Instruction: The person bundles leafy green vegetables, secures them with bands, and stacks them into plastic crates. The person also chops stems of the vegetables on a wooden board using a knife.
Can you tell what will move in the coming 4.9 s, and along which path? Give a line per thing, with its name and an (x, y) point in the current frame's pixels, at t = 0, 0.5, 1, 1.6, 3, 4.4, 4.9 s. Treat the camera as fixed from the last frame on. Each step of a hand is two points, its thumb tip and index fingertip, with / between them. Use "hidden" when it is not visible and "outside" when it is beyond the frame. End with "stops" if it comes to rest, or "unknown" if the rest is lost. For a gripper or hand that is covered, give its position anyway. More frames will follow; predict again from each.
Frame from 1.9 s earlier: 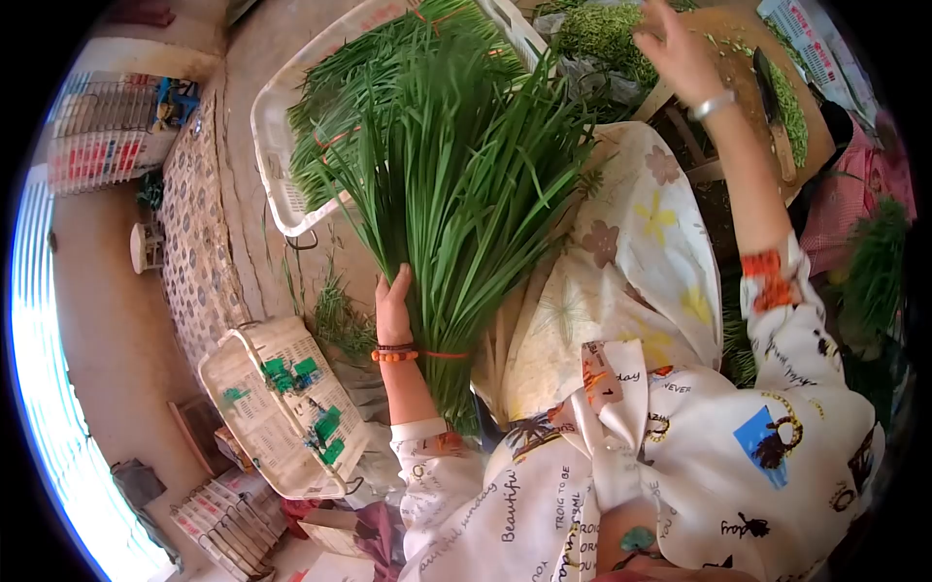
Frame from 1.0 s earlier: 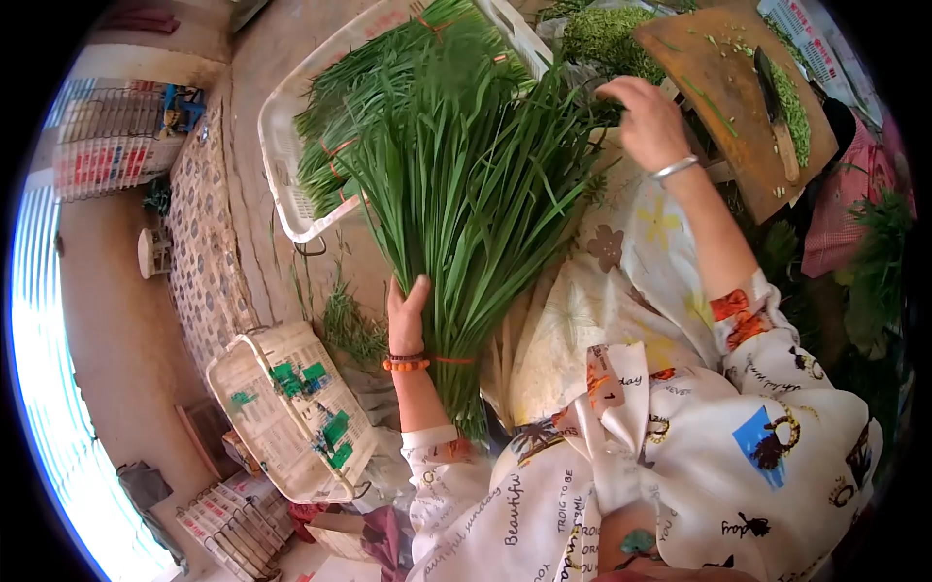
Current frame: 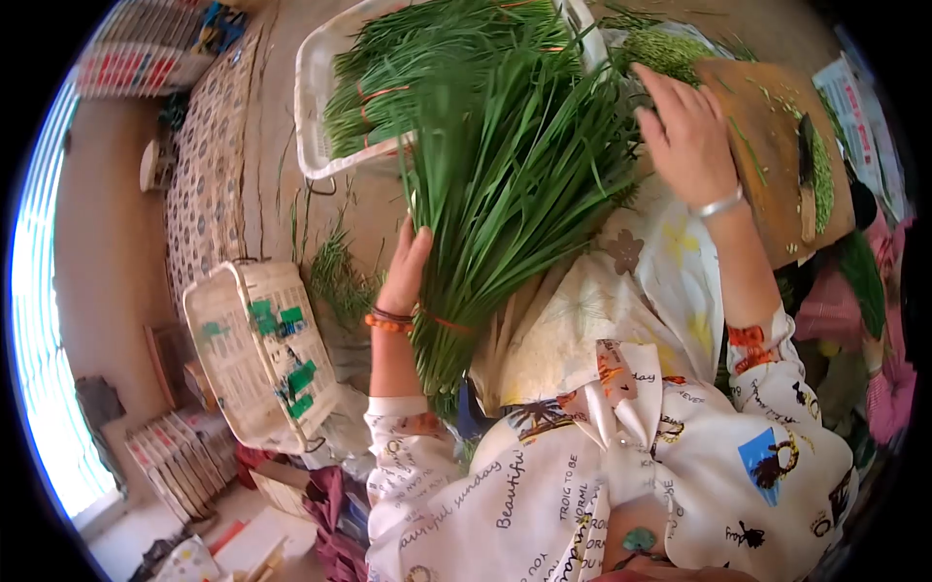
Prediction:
tied bundle of green chives: (488, 218) (484, 231) (439, 132) (566, 139) (556, 136) (397, 12) (415, 56)
left hand: (416, 230)/(408, 212) (360, 309)/(406, 316) (427, 245)/(405, 149) (527, 191)/(496, 111) (555, 164)/(482, 88) (352, 154)/(343, 152) (354, 158)/(347, 153)
right hand: (651, 110)/(642, 73) (467, 304)/(425, 301) (535, 254)/(420, 108) unknown

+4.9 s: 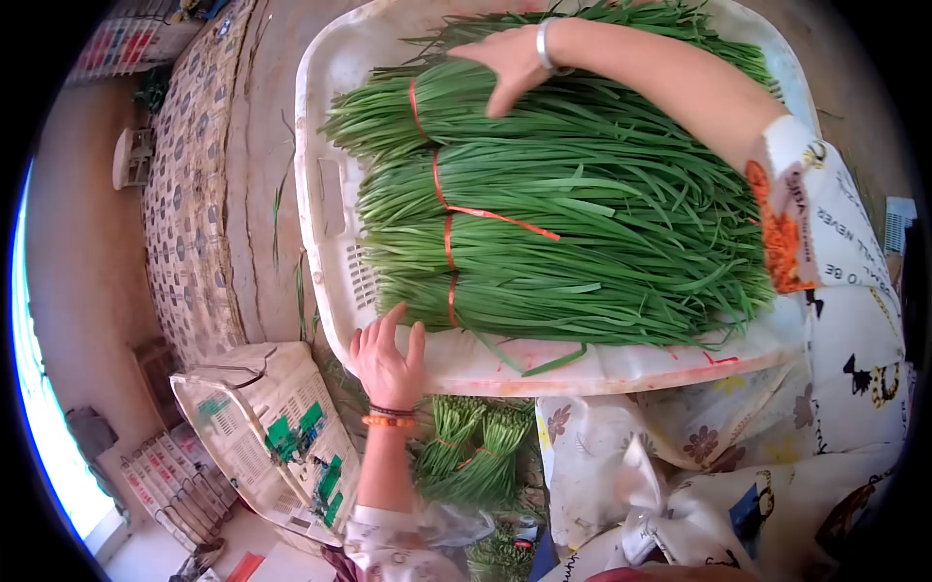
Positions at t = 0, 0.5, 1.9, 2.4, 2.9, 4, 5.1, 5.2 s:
tied bundle of green chives: (532, 99) (520, 102) (555, 95) (578, 95) (554, 114) stops
left hand: (414, 323)/(397, 302) (452, 147)/(440, 147) (443, 92)/(408, 113) (501, 83)/(472, 56) (577, 105)/(553, 72) (573, 104)/(547, 72) (709, 507)/(716, 466) (532, 568)/(508, 546)
right hand: (502, 106)/(460, 48) (502, 108)/(487, 53) (584, 123)/(560, 53) (569, 128)/(560, 70) (786, 110)/(773, 115) (776, 165)/(786, 180) (808, 423)/(803, 423) (767, 441)/(769, 427)

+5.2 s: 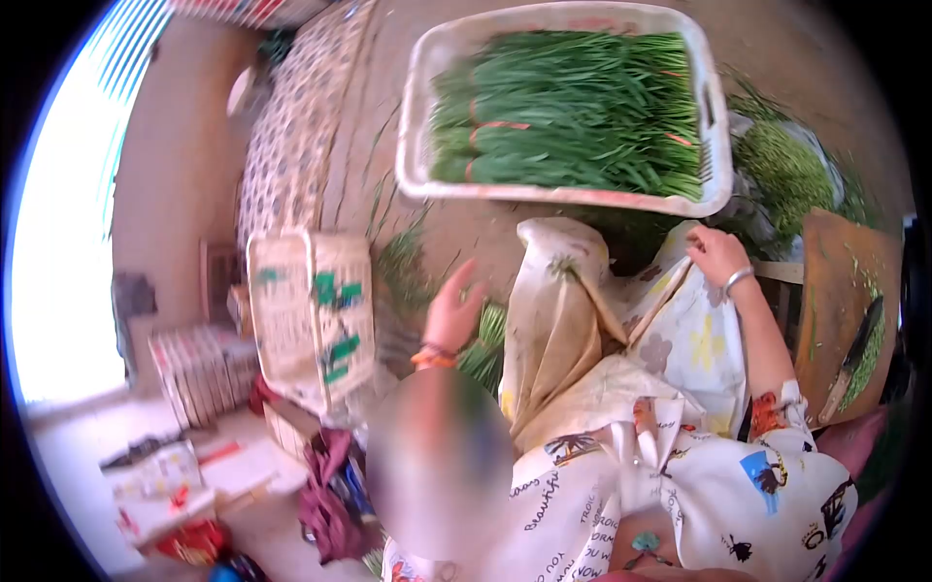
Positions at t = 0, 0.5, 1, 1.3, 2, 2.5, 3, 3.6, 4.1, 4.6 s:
left hand: (480, 288)/(469, 264) (397, 438)/(391, 423) (553, 326)/(551, 297) (550, 324)/(548, 294) unknown
right hand: (692, 246)/(695, 241) (612, 176)/(604, 176) (588, 120)/(583, 119) (581, 119)/(575, 114) (576, 119)/(576, 114) (580, 108)/(583, 113) (767, 142)/(762, 118) (506, 339)/(521, 320) (515, 331)/(527, 316) (524, 317)/(539, 304)

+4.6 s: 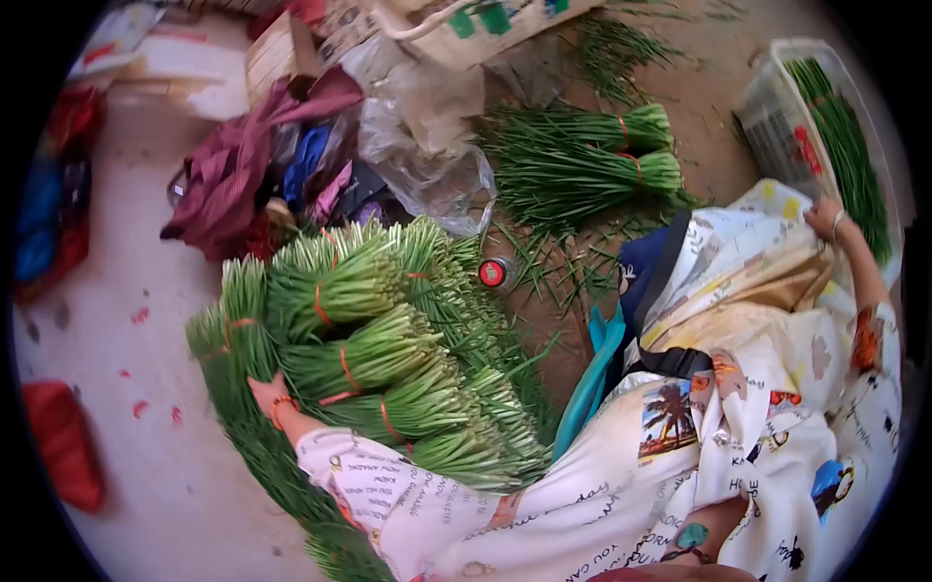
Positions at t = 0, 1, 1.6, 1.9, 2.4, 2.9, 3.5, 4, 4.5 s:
tied bundle of green chives: (269, 386) (309, 423) (351, 523) hidden hidden hidden (874, 416) (874, 395) (876, 390)
knife with wooden handle: (850, 456) (850, 456) (850, 456) (850, 456) (850, 456) (819, 470) (820, 457) (831, 435) (835, 441)
left hand: (281, 371)/(251, 375) (323, 345)/(254, 334) (413, 308)/(320, 276) unknown
right hand: (807, 212)/(814, 219) (802, 210)/(805, 214) (800, 203)/(805, 209) (831, 233)/(826, 215) (778, 482)/(781, 479) (803, 487)/(802, 493) (803, 469)/(802, 478) (809, 447)/(813, 453) (814, 449)/(816, 455)

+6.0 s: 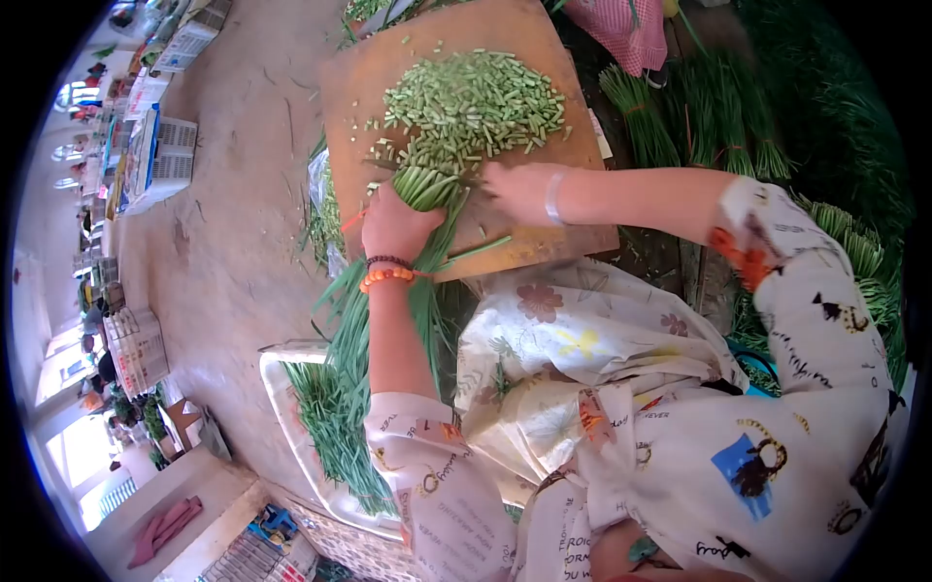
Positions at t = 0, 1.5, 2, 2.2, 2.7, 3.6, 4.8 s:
tied bundle of green chives: (386, 284) (449, 537) (441, 560) (437, 543) (443, 548) (492, 511) (474, 508)
knife with wooden handle: (466, 180) (468, 153) stops
left hand: (437, 211)/(398, 188) (455, 567)/(448, 536) (459, 555)/(443, 536) (462, 552)/(447, 537) (482, 573)/(477, 554) (498, 529)/(498, 515) (494, 532)/(491, 517)
right hand: (495, 204)/(506, 184) (460, 515)/(480, 496) (544, 531)/(536, 535) (581, 517)/(579, 516) (471, 577)/(462, 576) (427, 494)/(429, 491) (573, 547)/(566, 547)

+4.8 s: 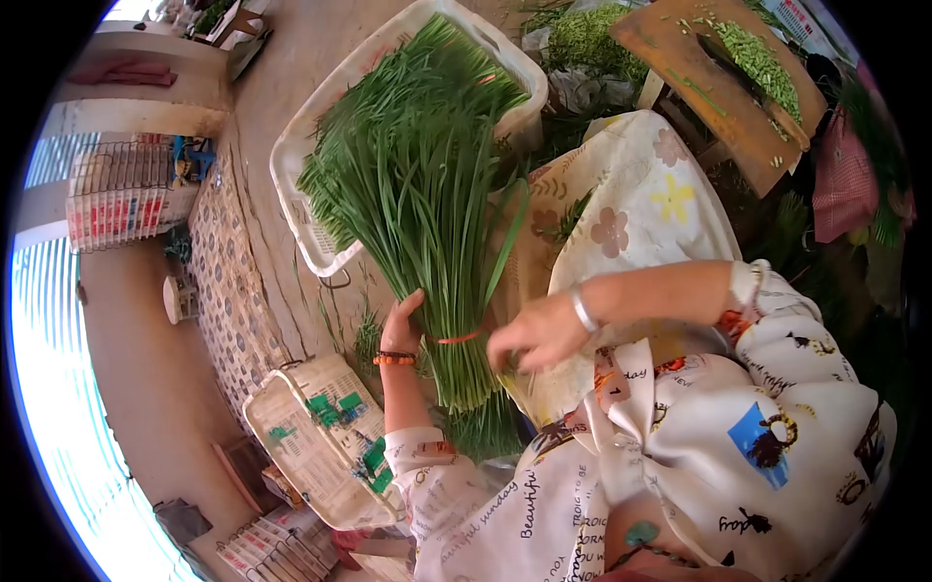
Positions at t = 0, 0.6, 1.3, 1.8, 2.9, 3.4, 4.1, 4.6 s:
tied bundle of green chives: (434, 247) (421, 244) (418, 240) (427, 241) (458, 200) (522, 224) (437, 261) (445, 255)
left hand: (415, 290)/(426, 279) (393, 286)/(392, 272) (386, 296)/(391, 280) (393, 289)/(392, 277) (459, 278)/(445, 275) (490, 308)/(482, 276) (406, 301)/(421, 286) (423, 294)/(431, 280)
right hand: (524, 368)/(506, 366) (457, 317)/(424, 278) (614, 78)/(604, 75) (575, 82)/(564, 70) (549, 214)/(540, 239) (610, 231)/(590, 245) (550, 164)/(555, 167) (502, 240)/(503, 236)

